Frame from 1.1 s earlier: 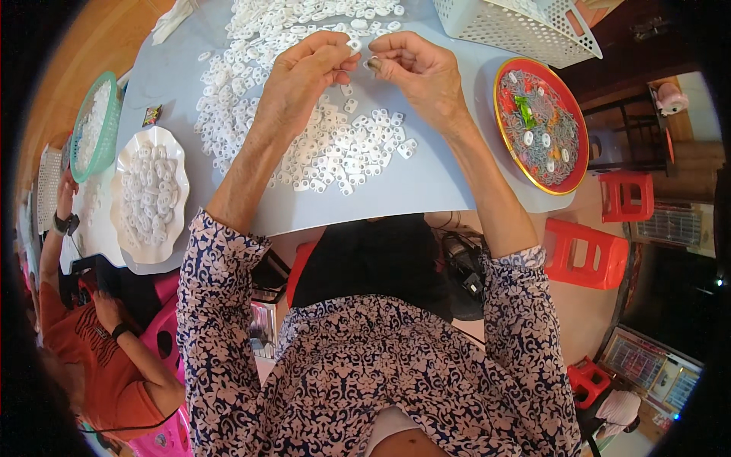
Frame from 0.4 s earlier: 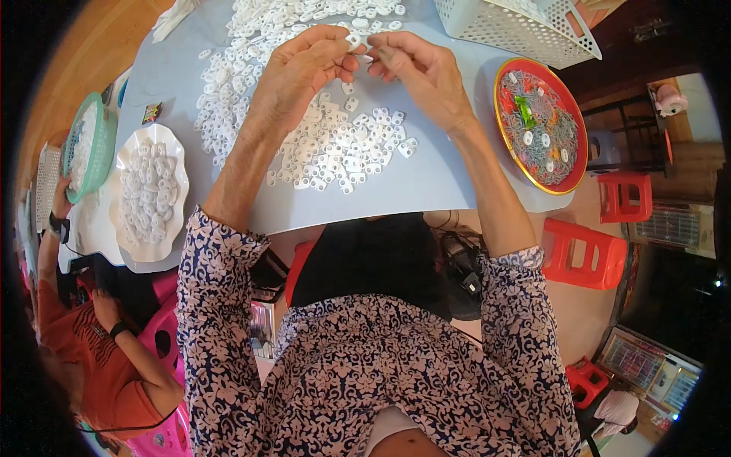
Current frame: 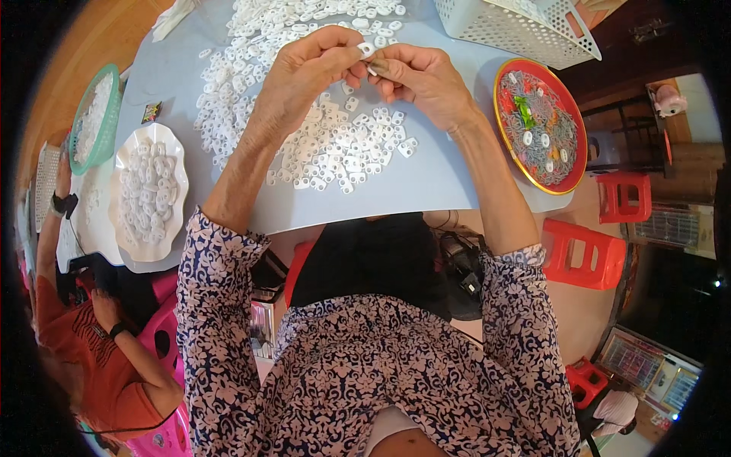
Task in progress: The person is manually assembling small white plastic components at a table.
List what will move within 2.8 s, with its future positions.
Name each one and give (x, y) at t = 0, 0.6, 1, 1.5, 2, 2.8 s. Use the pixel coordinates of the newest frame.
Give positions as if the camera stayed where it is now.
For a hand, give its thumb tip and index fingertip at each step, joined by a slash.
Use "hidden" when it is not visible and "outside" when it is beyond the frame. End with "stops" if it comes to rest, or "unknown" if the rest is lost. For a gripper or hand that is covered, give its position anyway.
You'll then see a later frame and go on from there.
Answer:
left hand: (354, 52)/(365, 49) (346, 49)/(361, 53) (345, 50)/(359, 56) (347, 52)/(358, 58) (348, 54)/(357, 62) (346, 57)/(356, 68)
right hand: (380, 60)/(368, 67) (379, 59)/(372, 51) (378, 67)/(373, 53) (376, 71)/(371, 55) (375, 76)/(365, 50) (375, 79)/(364, 53)

